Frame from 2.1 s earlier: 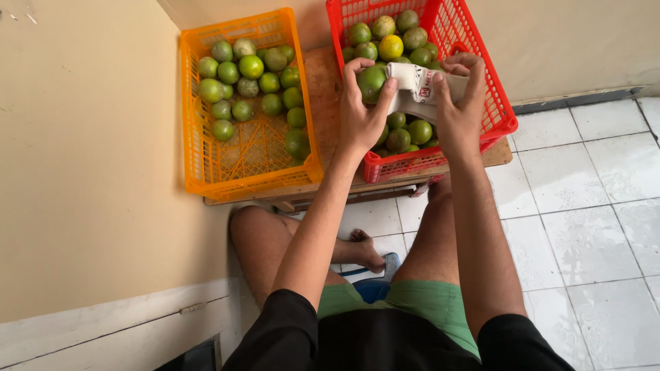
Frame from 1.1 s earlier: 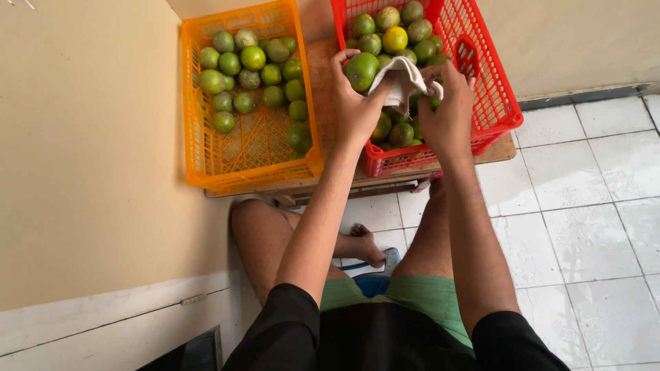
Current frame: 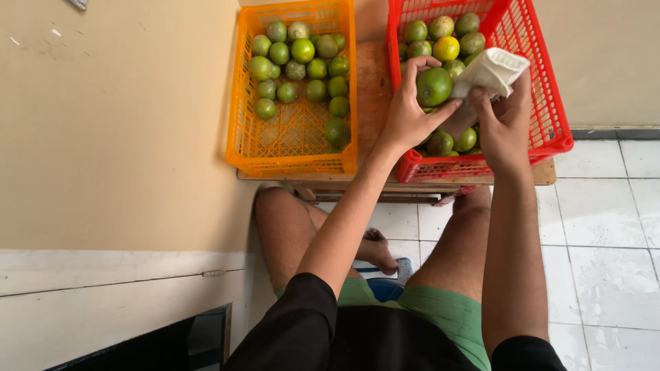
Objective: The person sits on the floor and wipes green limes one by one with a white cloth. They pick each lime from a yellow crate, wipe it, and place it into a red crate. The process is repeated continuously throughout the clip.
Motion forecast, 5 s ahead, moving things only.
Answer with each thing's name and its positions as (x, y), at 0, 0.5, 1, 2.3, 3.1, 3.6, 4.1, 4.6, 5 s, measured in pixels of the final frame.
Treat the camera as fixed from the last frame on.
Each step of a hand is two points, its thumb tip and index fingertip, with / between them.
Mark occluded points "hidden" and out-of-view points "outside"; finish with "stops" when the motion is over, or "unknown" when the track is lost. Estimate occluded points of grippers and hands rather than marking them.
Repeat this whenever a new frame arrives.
large green lime: (433, 87) (425, 86) (416, 88) (453, 85) (446, 92) (442, 90) (427, 76) stops
white printed cloth: (485, 80) (479, 80) (465, 91) (486, 95) (481, 99) (478, 96) (461, 93) (454, 93) (456, 94)
left hand: (460, 101)/(438, 66) (458, 96)/(430, 67) (452, 94)/(422, 70) (462, 102)/(453, 64) (441, 112)/(460, 71) (437, 111)/(456, 71) (431, 102)/(432, 51) stops
right hand: (476, 88)/(494, 62) (479, 90)/(511, 65) (455, 105)/(463, 80) (471, 101)/(486, 63) (464, 99)/(473, 67) (460, 99)/(472, 65) (444, 107)/(450, 61) (439, 114)/(440, 68) (442, 111)/(442, 65)

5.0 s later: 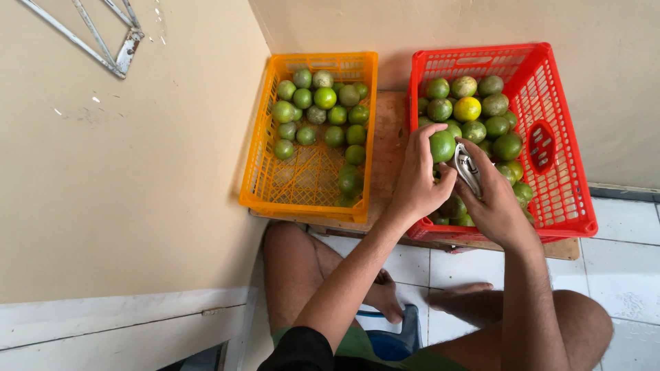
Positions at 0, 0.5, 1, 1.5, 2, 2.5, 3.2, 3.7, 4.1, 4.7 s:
large green lime: (441, 146) (442, 146) (449, 140) (452, 143) (474, 168) (477, 167) (472, 161) stops
white printed cloth: (467, 170) (470, 169) (480, 165) (481, 167) (496, 172) (507, 162) (502, 164) (500, 163) (499, 163) (501, 154)
left hand: (443, 169)/(445, 123) (445, 168)/(447, 123) (457, 156)/(444, 118) (459, 158)/(451, 119) (473, 182)/(481, 145) (478, 180)/(486, 141) (467, 175)/(476, 138) (466, 176)/(475, 139) (463, 177)/(474, 139) (472, 177)/(476, 141)
right hand: (452, 185)/(455, 141) (455, 182)/(458, 140) (463, 179)/(470, 135) (465, 180)/(467, 139) (480, 171)/(491, 143) (496, 161)/(502, 135) (470, 170)/(502, 132) (468, 169)/(500, 132) (468, 171)/(499, 135) (498, 159)/(495, 134)

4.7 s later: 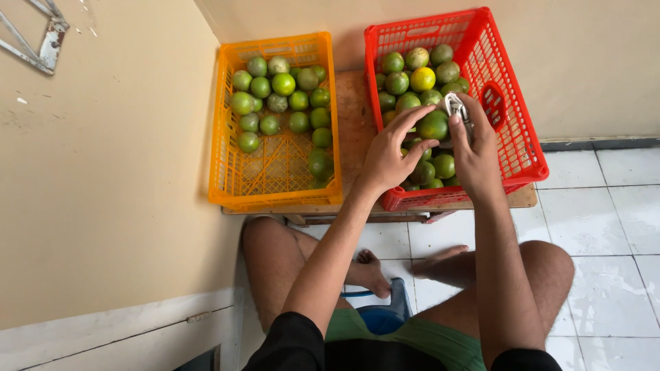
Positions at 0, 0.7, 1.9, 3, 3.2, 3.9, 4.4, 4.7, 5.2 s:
white printed cloth: (458, 111) (456, 117) (452, 119) (445, 119) (456, 114) (455, 115) (460, 119) stops
left hand: (436, 139)/(435, 103) (439, 141)/(437, 102) (435, 141)/(434, 106) (444, 134)/(429, 105) (446, 138)/(432, 89) (447, 140)/(436, 104) (444, 140)/(440, 105) (448, 139)/(431, 108) (450, 142)/(438, 105)
right hand: (456, 116)/(450, 93) (465, 111)/(451, 92) (449, 124)/(439, 103) (436, 130)/(449, 90) (450, 125)/(446, 97) (448, 129)/(441, 105) (456, 125)/(450, 97) (450, 129)/(444, 106) (454, 128)/(449, 100)

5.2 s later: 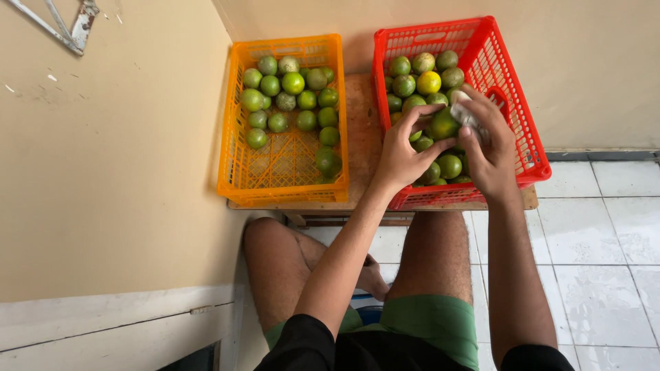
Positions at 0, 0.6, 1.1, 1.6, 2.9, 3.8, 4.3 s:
large green lime: (444, 124) (445, 124) (443, 124) (451, 126) (461, 121) (460, 119) (471, 116)
white printed cloth: (468, 114) (472, 116) (467, 121) (472, 119) (451, 112) stops
left hand: (455, 141)/(445, 105) (453, 141)/(441, 100) (455, 144)/(435, 107) (456, 143)/(443, 100) (448, 132)/(462, 91) (428, 128)/(466, 105) (430, 127)/(466, 104)
right hand: (462, 125)/(457, 98) (460, 130)/(471, 93) (460, 133)/(457, 107) (434, 138)/(477, 80) (451, 127)/(455, 98) (440, 139)/(481, 89) (458, 133)/(493, 85)

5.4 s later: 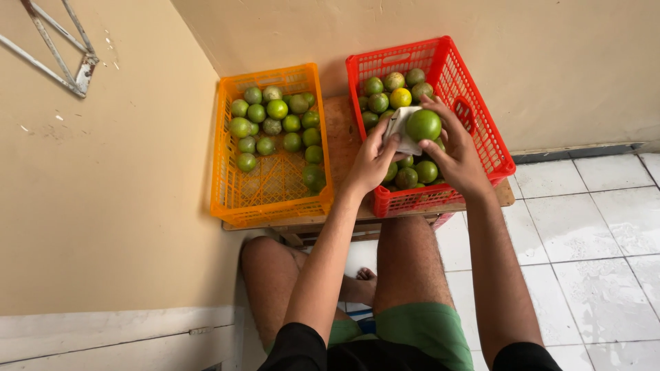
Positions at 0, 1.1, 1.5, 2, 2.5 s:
white printed cloth: (403, 128) (418, 123) (414, 122) (410, 121) (404, 137)
left hand: (400, 133)/(401, 112) (403, 141)/(428, 115) (397, 142)/(426, 117) (393, 142)/(419, 114) (404, 142)/(405, 113)
right hand: (416, 139)/(420, 103) (408, 147)/(428, 114) (410, 145)/(434, 106) (409, 149)/(437, 108) (417, 150)/(431, 110)

